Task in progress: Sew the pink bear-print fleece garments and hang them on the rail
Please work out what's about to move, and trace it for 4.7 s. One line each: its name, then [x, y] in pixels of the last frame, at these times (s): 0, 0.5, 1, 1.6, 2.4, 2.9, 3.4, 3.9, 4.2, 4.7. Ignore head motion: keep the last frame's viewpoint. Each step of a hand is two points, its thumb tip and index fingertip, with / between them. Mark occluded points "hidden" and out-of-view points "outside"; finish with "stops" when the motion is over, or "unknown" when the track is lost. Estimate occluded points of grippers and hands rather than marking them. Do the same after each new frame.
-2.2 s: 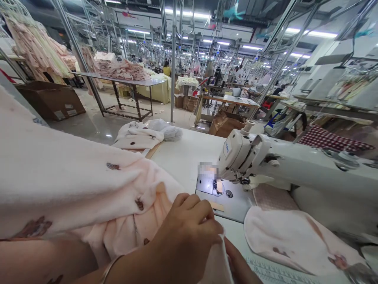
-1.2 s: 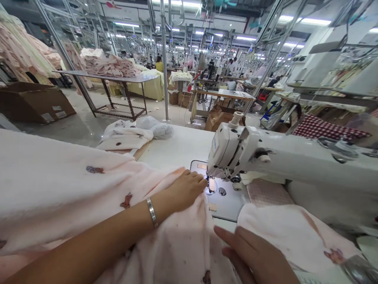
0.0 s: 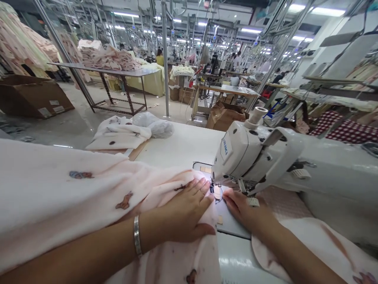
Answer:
pink bear-print fleece garment: [106, 201] [114, 203] [117, 202] [120, 195] [106, 189] [120, 183] [114, 186] [110, 190] stops
left hand: [215, 233]/[213, 198] [208, 235]/[204, 237] [210, 228]/[214, 218] [207, 201]/[208, 195] [200, 188]/[209, 181] [206, 197]/[208, 188] [199, 216]/[199, 221] [200, 216]/[196, 223] [202, 224]/[199, 225] [204, 211]/[208, 199]
right hand: [228, 195]/[228, 200] [222, 266]/[211, 258] [223, 250]/[212, 246] [216, 221]/[209, 213] [224, 210]/[225, 215] [218, 223]/[213, 211] [209, 243]/[200, 226] [215, 231]/[211, 232] [211, 230]/[206, 225] [212, 226]/[206, 222]

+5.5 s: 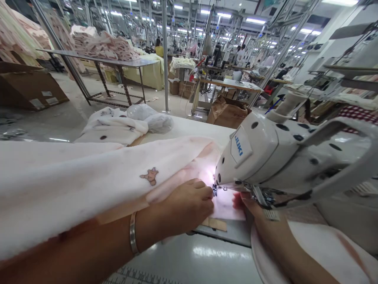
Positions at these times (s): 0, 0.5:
left hand: [210, 208]/[206, 214] [212, 193]/[206, 198]
right hand: [238, 199]/[229, 203] [227, 201]/[223, 192]

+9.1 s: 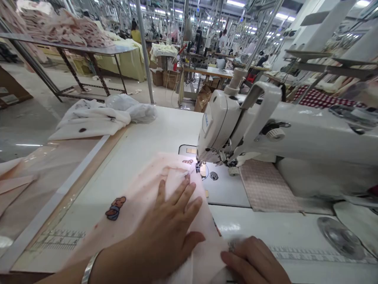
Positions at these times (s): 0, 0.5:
pink bear-print fleece garment: [136, 221] [143, 211]
small pink fleece pocket piece: [189, 221] [173, 214]
left hand: [204, 232]/[203, 202] [191, 193]/[194, 170]

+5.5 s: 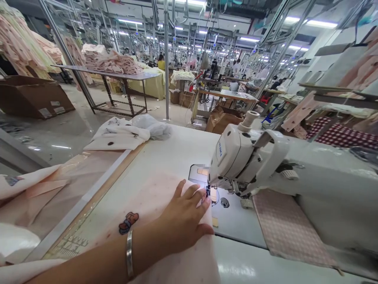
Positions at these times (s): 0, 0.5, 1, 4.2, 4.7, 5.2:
pink bear-print fleece garment: [151, 225] [161, 216] [161, 201] hidden hidden [150, 228]
left hand: [215, 229]/[212, 201] [211, 218]/[203, 215] [209, 252]/[215, 225] unknown

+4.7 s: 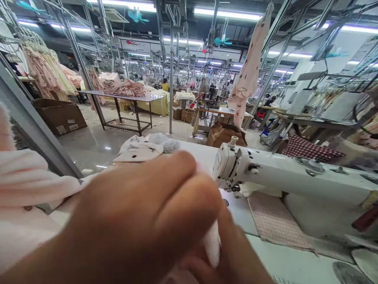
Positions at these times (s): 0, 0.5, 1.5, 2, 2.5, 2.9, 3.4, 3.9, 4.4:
pink bear-print fleece garment: [198, 256] [172, 217] [162, 202] [169, 195] [171, 192] [172, 189] [170, 184] [148, 201] [150, 199]
left hand: [211, 188]/[203, 189] [200, 199]/[204, 197] [202, 213]/[205, 213] [209, 208]/[213, 201] [211, 209]/[214, 204] [210, 209]/[213, 210] [206, 194]/[209, 184] [189, 222]/[193, 205] [184, 211]/[192, 205]

